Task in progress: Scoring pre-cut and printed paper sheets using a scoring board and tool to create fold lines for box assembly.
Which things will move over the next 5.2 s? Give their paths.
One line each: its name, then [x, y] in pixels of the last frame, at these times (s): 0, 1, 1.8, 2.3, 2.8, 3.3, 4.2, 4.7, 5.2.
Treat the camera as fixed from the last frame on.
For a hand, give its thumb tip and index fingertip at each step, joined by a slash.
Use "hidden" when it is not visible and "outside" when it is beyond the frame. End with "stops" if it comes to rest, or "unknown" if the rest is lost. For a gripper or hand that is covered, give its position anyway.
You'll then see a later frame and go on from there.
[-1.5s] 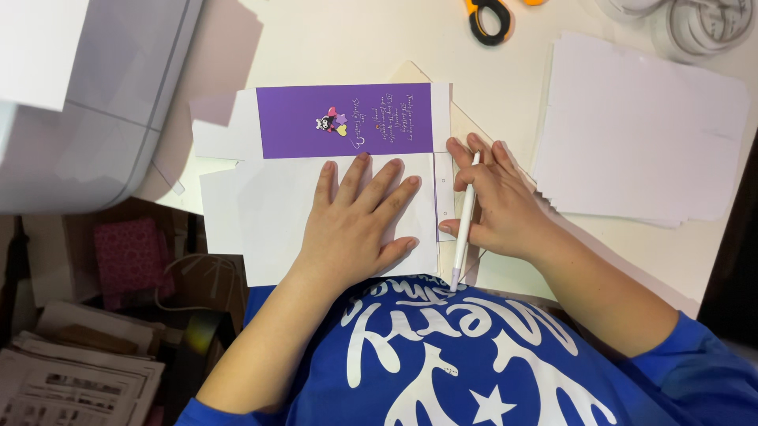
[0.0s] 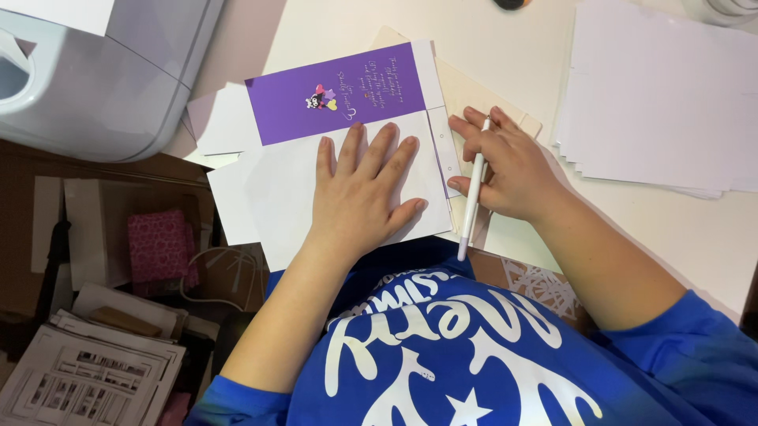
white scoring stylus: [475, 189] [475, 193] [476, 193] [456, 133] [428, 121] stops
left hand: [423, 202]/[411, 141] [423, 199]/[412, 139] [424, 201]/[411, 140] [417, 201]/[412, 139] [420, 198]/[409, 139] [425, 199]/[408, 136] [436, 194]/[413, 135] stops
right hand: [449, 181]/[469, 161] [448, 185]/[468, 163] [448, 186]/[467, 165] [442, 120]/[462, 103] [413, 94]/[426, 86] [421, 94]/[412, 57] stops

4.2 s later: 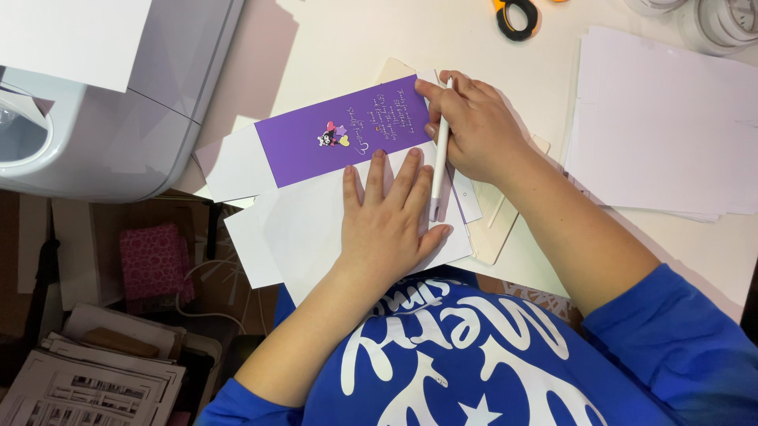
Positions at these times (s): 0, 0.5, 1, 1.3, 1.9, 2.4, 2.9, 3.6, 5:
white scoring stylus: [442, 149] [444, 147] [443, 149] [443, 149] [443, 149] [444, 150] [444, 149] [443, 149] [480, 87]
left hand: [449, 226]/[426, 167] [453, 223]/[430, 161] [451, 223]/[429, 160] [453, 223]/[429, 161] [454, 223]/[429, 160] [454, 221]/[430, 161] [453, 220]/[431, 160] [454, 217]/[430, 161] [449, 218]/[428, 151]
right hand: [433, 122]/[420, 86] [436, 121]/[421, 87] [435, 121]/[422, 89] [434, 122]/[422, 94] [434, 121]/[425, 96] [435, 120]/[421, 93] [433, 121]/[424, 99] [435, 119]/[422, 88] [432, 72]/[436, 80]

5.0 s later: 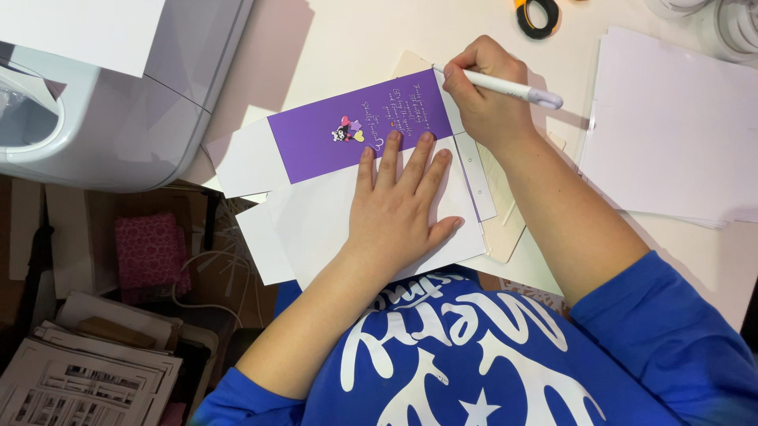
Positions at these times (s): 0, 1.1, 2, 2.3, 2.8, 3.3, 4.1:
white scoring stylus: [500, 85] [485, 126] [486, 126] [486, 126] [487, 126] [488, 125] [518, 193]
right hand: [451, 68]/[456, 76] [451, 105]/[454, 98] [452, 104]/[446, 81] [451, 103]/[447, 81] [453, 105]/[447, 83] [453, 107]/[450, 83] [479, 200]/[496, 167]

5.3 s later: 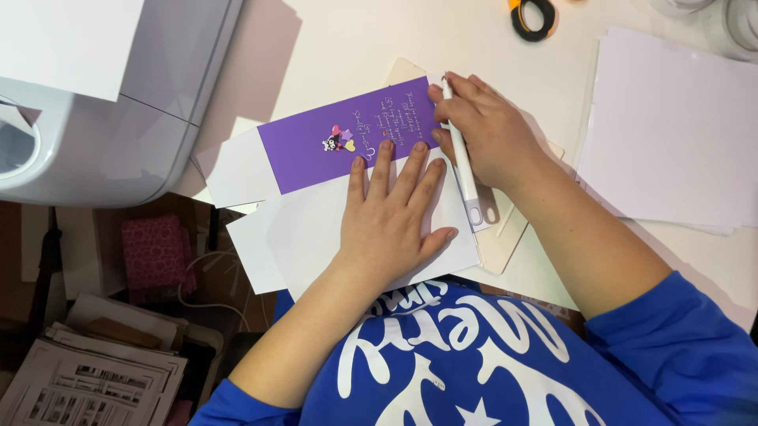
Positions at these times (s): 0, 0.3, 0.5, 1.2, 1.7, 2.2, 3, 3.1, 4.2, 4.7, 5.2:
white scoring stylus: [459, 150] [460, 151] [461, 151] [500, 96] [491, 104] [513, 124] [556, 238] [563, 243] [510, 129] [548, 252] [530, 231]
left hand: [454, 228]/[437, 160] [455, 229]/[437, 160] [455, 229]/[438, 159] [456, 229]/[438, 159] [456, 231]/[429, 150] [457, 232]/[430, 149] [458, 232]/[430, 149] [458, 232]/[430, 149] [456, 232]/[429, 150] [456, 236]/[431, 158] [403, 271]/[418, 217]
right hand: [437, 129]/[443, 120] [434, 130]/[446, 121] [437, 128]/[434, 94] [445, 78]/[439, 76] [444, 78]/[435, 81] [459, 106]/[449, 113] [491, 214]/[484, 215] [494, 220]/[487, 222] [455, 113]/[452, 126] [487, 229]/[480, 204] [475, 210]/[466, 197]

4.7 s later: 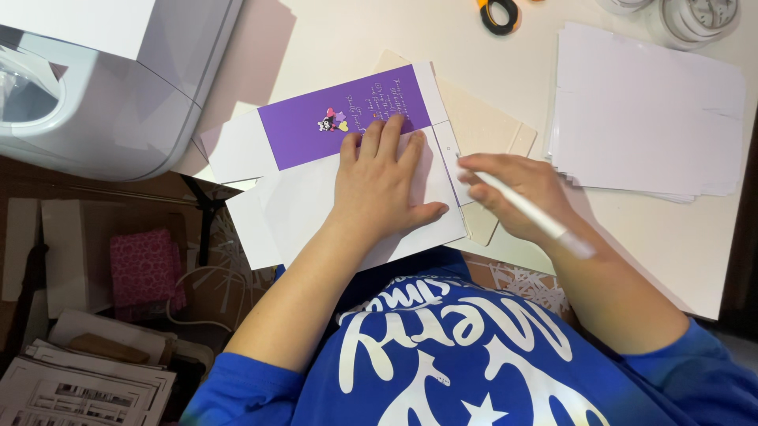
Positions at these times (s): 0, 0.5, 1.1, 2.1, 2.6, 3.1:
white scoring stylus: [525, 207] [509, 195] [531, 147] [546, 123] [635, 86] [635, 76]
purple printed box template: [345, 155] [342, 150] [348, 130] [377, 108] [538, 142] [641, 119]
plain white cover sheet: [364, 201] [362, 202] [354, 171] [313, 188] [383, 156] [390, 148]
left hand: [442, 208]/[416, 138] [394, 245]/[407, 191] [376, 181]/[402, 152] [300, 137]/[311, 113] [357, 144]/[348, 114] [359, 147]/[306, 95]
right hand: [469, 190]/[462, 171] [458, 178]/[449, 168] [484, 127]/[484, 101] [484, 110]/[506, 80] [623, 95]/[599, 66] [652, 57]/[638, 39]

